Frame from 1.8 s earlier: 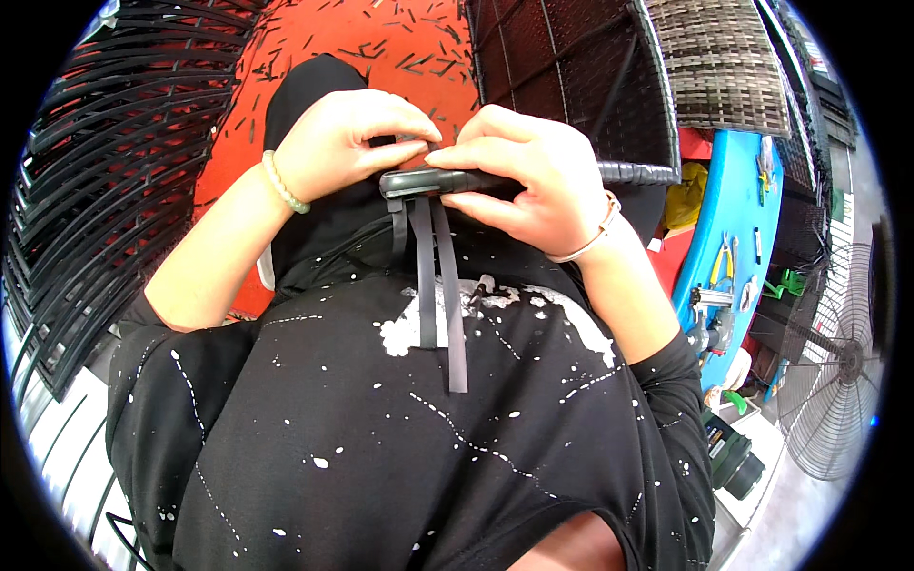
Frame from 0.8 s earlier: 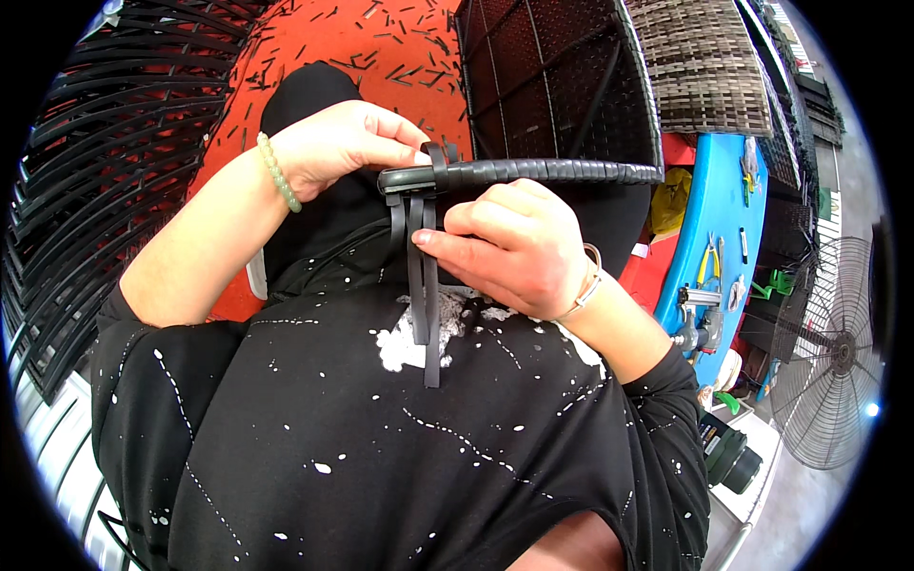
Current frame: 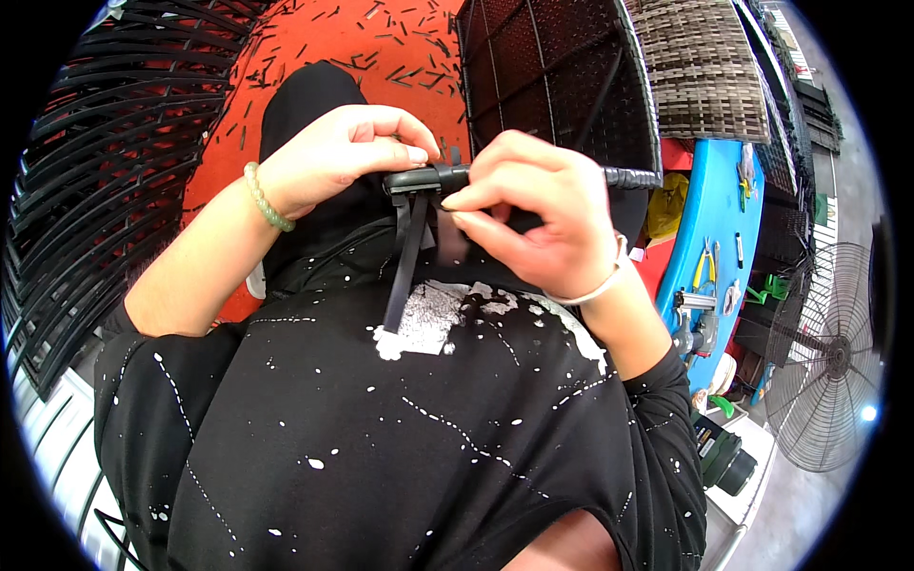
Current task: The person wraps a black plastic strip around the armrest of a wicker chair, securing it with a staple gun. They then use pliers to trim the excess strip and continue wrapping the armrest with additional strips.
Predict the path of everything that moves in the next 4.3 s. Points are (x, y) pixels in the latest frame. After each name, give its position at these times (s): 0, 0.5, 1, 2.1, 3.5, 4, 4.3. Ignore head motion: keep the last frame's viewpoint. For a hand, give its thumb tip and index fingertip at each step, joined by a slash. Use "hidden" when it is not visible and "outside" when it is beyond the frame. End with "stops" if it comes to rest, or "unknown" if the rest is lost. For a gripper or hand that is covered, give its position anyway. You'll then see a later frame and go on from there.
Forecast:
black wicker chair frame: (578, 128) (581, 125) (592, 120) (619, 152) (610, 149) (618, 152) (620, 117)
black plastic strip: (448, 228) (447, 228) (449, 282) (425, 293) (406, 286) (399, 269) (403, 183)
left hand: (416, 157)/(432, 154) (408, 216)/(435, 194) (422, 212)/(430, 184) (429, 223)/(444, 200) (407, 168)/(419, 151) (420, 139)/(408, 149) (436, 87)/(424, 103)
right hand: (455, 218)/(466, 204) (458, 219)/(465, 207) (454, 182)/(456, 174) (452, 206)/(442, 170) (440, 212)/(439, 179) (452, 197)/(503, 169) (480, 121)/(509, 104)

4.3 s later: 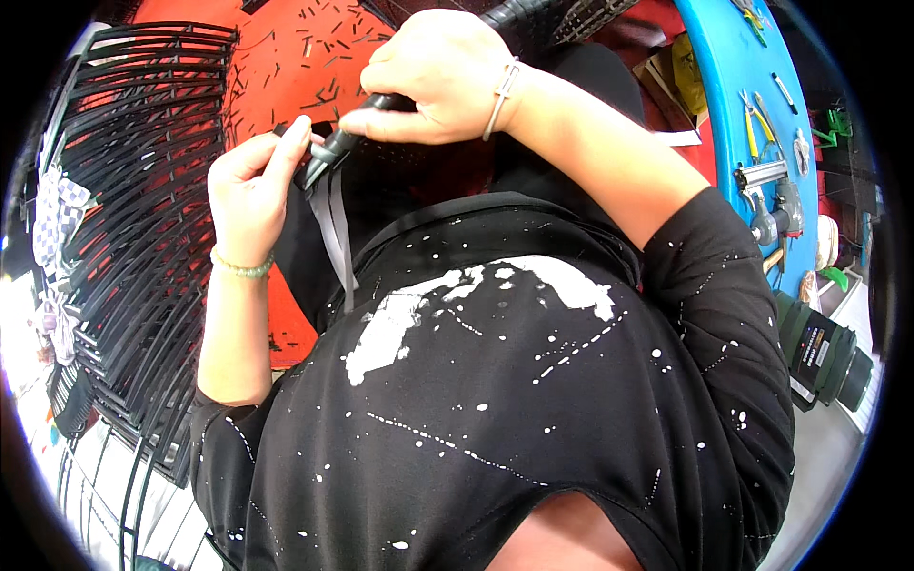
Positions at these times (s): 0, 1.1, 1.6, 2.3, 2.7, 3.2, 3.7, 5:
black wicker chair frame: (511, 14) (462, 9) outside outside outside outside outside outside
black plastic strip: (338, 221) (323, 179) (303, 145) (368, 128) (369, 138) (369, 149) (356, 185) (343, 189)
gray pneumatic staple gun: (771, 204) (771, 204) (771, 204) (768, 204) (792, 204) (763, 135) (429, 176) (434, 173)
left hand: (307, 129)/(316, 143) (308, 89)/(308, 109) (297, 59)/(292, 90) (341, 56)/(337, 77) (336, 58)/(335, 77) (333, 56)/(330, 78) (327, 68)/(328, 90) (315, 64)/(314, 86)
right hand: (367, 125)/(392, 86) (529, 96)/(536, 55) (771, 223)/(756, 227) (769, 192)/(761, 184) (789, 196)/(778, 187) (680, 136)/(704, 107) (503, 171)/(451, 125) (511, 180)/(450, 130)

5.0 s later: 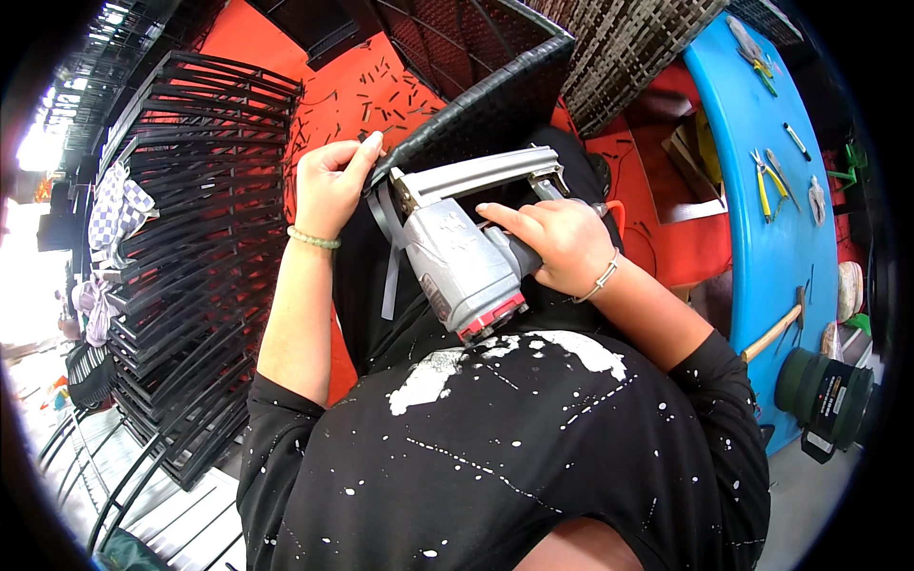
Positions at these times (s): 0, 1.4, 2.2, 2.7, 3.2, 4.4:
black wicker chair frame: (483, 83) (480, 83) (452, 73) (454, 70) (476, 63) (464, 98)
black plastic strip: (394, 250) (393, 251) (454, 204) (456, 212) (450, 219) (367, 233)
gray pneumatic staple gun: (468, 243) (467, 240) (769, 214) (769, 217) (784, 215) (777, 223)
left hand: (378, 140)/(376, 159) (375, 141)/(375, 160) (433, 167)/(416, 160) (426, 166)/(414, 150) (423, 162)/(404, 143) (353, 167)/(351, 155)
right hand: (536, 253)/(484, 208) (529, 240)/(486, 206) (774, 220)/(767, 218) (785, 222)/(778, 218) (788, 241)/(782, 251) (775, 295)/(793, 306)

